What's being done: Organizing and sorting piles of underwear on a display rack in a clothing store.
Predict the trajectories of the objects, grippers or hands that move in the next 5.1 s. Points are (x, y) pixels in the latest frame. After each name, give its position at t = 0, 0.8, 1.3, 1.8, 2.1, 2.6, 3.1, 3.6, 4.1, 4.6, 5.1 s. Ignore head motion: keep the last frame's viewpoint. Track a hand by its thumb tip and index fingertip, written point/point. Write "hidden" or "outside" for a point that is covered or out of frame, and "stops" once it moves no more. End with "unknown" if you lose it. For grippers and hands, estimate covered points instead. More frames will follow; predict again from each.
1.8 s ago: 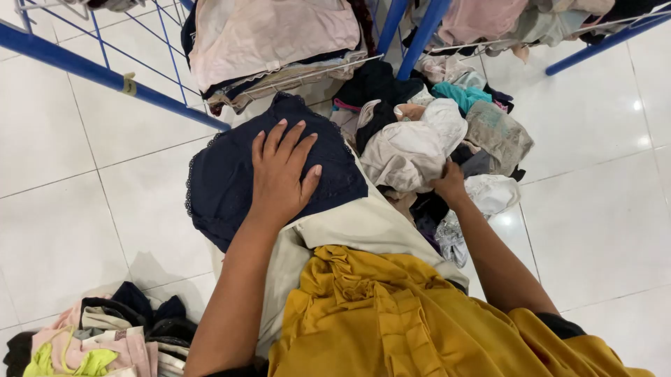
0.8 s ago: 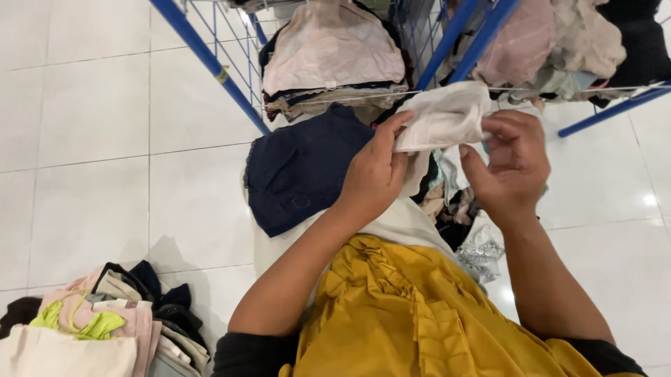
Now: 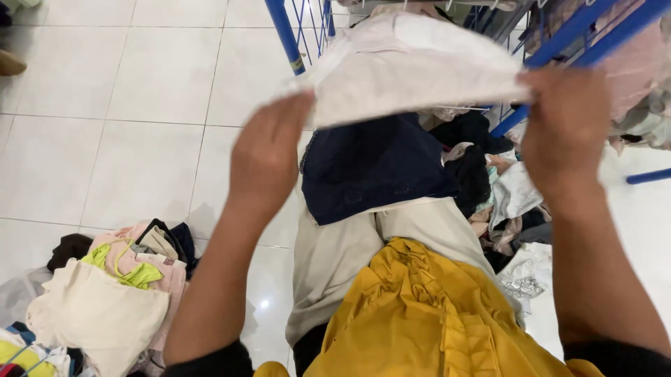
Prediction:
cream underwear: (411, 71) (361, 163) (348, 163) stops
white textured underwear: (516, 192) (516, 192) (515, 175) (520, 181) (582, 185) (524, 162) (449, 161) (436, 207) (463, 118) (371, 154) (369, 150)
left hand: (289, 124)/(305, 94) (317, 205)/(337, 185) (502, 184)/(510, 177) (463, 205)/(465, 199) (485, 197)/(494, 192) (584, 161)/(586, 69) (409, 145)/(416, 138) (415, 181)/(419, 190) (370, 51)/(376, 44) (291, 207)/(309, 191) (338, 217)/(334, 203)
right hand: (549, 107)/(529, 89) (471, 207)/(460, 199) (509, 204)/(506, 205) (558, 189)/(560, 191) (652, 150)/(648, 151) (568, 137)/(558, 125) (472, 193)/(475, 179) (471, 219)/(470, 192) (590, 81)/(588, 79) (461, 180)/(453, 172) (435, 196)/(436, 169)

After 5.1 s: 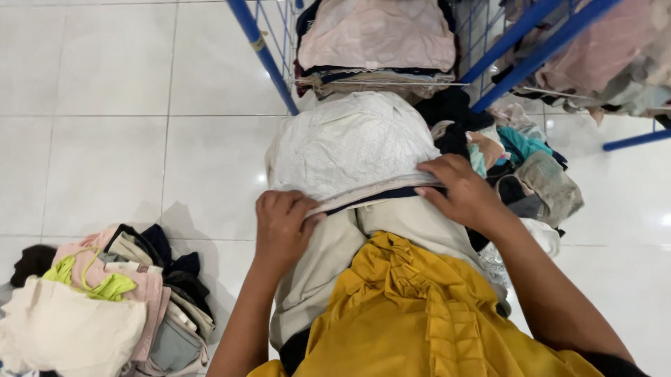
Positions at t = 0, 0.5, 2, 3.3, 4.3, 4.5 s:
peach underwear: (485, 146) (485, 146) (492, 160) (429, 216) (420, 234) (419, 231)
left hand: (323, 220)/(318, 207) (334, 183)/(320, 156) (445, 175)/(447, 168) (398, 208)/(391, 214) (402, 235)/(406, 220) (379, 236)/(382, 219)
right hand: (423, 192)/(422, 164) (437, 174)/(434, 169) (528, 166)/(539, 163) (369, 297)/(349, 252) (437, 226)/(437, 213) (456, 219)/(454, 212)

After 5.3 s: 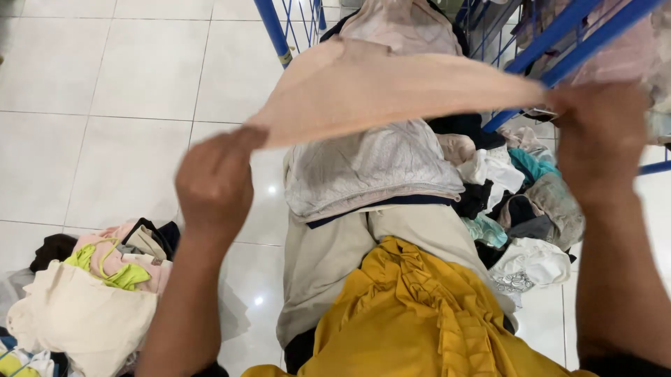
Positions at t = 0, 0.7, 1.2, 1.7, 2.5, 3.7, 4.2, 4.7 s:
peach underwear: (388, 92) (365, 148) (366, 156) (357, 162) stops
plain white underwear: (493, 171) (493, 171) (493, 171) (469, 172) (572, 178) (372, 111) (360, 149) (357, 156)
left hand: (237, 144)/(257, 133) (346, 176)/(349, 145) (396, 158)/(388, 122) (453, 193)/(455, 182) (562, 167)/(579, 135) (282, 155)/(293, 141) (291, 207)/(294, 198) (270, 199)/(275, 203)
right hand: (564, 104)/(555, 103) (406, 171)/(414, 137) (463, 174)/(459, 172) (470, 172)/(475, 169) (582, 170)/(572, 160) (475, 154)/(456, 140) (454, 179)/(440, 171) (448, 213)/(443, 175)

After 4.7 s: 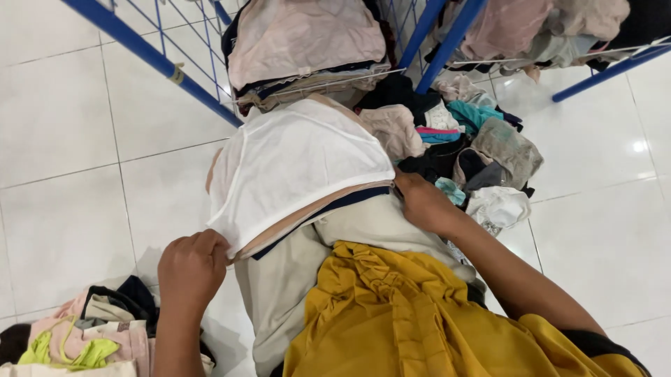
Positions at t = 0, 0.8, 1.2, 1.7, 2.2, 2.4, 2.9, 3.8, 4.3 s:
plain white underwear: (299, 168) (272, 171) (272, 171) (272, 171) (272, 171) (272, 171) (272, 171) hidden hidden
pale pink underwear: (393, 129) (383, 135) (431, 129) (452, 129) (483, 116) (465, 95) (416, 145) (301, 161) (288, 163)
left hand: (216, 246)/(223, 248) (378, 133)/(380, 124) (374, 136)/(372, 132) (374, 132)/(376, 127) (428, 129)/(438, 109) (466, 147)/(455, 104) (305, 161)/(318, 114) (236, 256)/(234, 228) (236, 236)/(241, 207)
right hand: (408, 198)/(393, 160) (390, 129)/(389, 111) (454, 118)/(458, 113) (489, 118)/(495, 118) (534, 85)/(525, 83) (520, 94)/(496, 96) (562, 80)/(546, 97) (392, 149)/(395, 163) (407, 165)/(419, 176)

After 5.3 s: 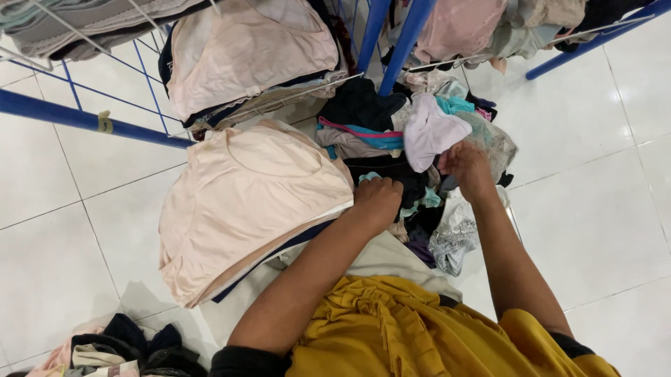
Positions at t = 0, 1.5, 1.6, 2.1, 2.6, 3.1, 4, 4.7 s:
lavender underwear: (430, 131) (365, 265) (247, 281) (227, 232) (234, 231) (238, 217) (235, 210) (235, 210)
gray satin lace underwear: (493, 143) (493, 143) (493, 143) (493, 143) (493, 143) (493, 143) (479, 152) (446, 168)
left hand: (390, 201)/(393, 194) (304, 279)/(307, 259) (237, 292)/(250, 278) (197, 285)/(208, 276) (178, 297)/(178, 283) (189, 292)/(156, 281) (407, 218)/(412, 195) (439, 220)/(413, 155)
right hand: (460, 146)/(454, 154) (486, 143)/(489, 141) (305, 123)/(315, 108) (320, 183)/(321, 164) (342, 175)/(337, 166) (330, 189)/(327, 179) (483, 168)/(482, 172) (483, 136)/(462, 129)

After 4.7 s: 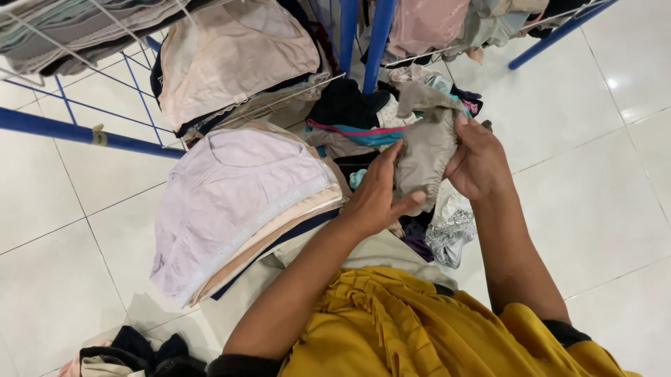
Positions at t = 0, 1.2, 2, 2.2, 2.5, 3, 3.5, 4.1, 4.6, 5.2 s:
gray satin lace underwear: (427, 147) (453, 162) (422, 164) (362, 58) (233, 108) (249, 210) (237, 199) stops
white underwear with silver lace: (452, 218) (452, 218) (452, 218) (452, 218) (452, 218) (452, 218) (452, 218) (460, 188) (440, 166) (455, 125)
left hand: (425, 199)/(397, 139) (384, 200)/(388, 182) (297, 171)/(321, 145) (174, 76)/(191, 72) (60, 249)/(61, 209) (197, 320)/(202, 298) (234, 238)/(238, 221) (391, 189)/(390, 184) (407, 196)/(405, 173) (404, 149)/(404, 132)
right hand: (461, 116)/(441, 111) (527, 126)/(531, 118) (590, 97)/(604, 80) outside (399, 62)/(398, 62) (350, 186)/(335, 183) (384, 192)/(382, 186) (438, 201)/(455, 195) (462, 142)/(460, 140) (489, 132)/(514, 80)

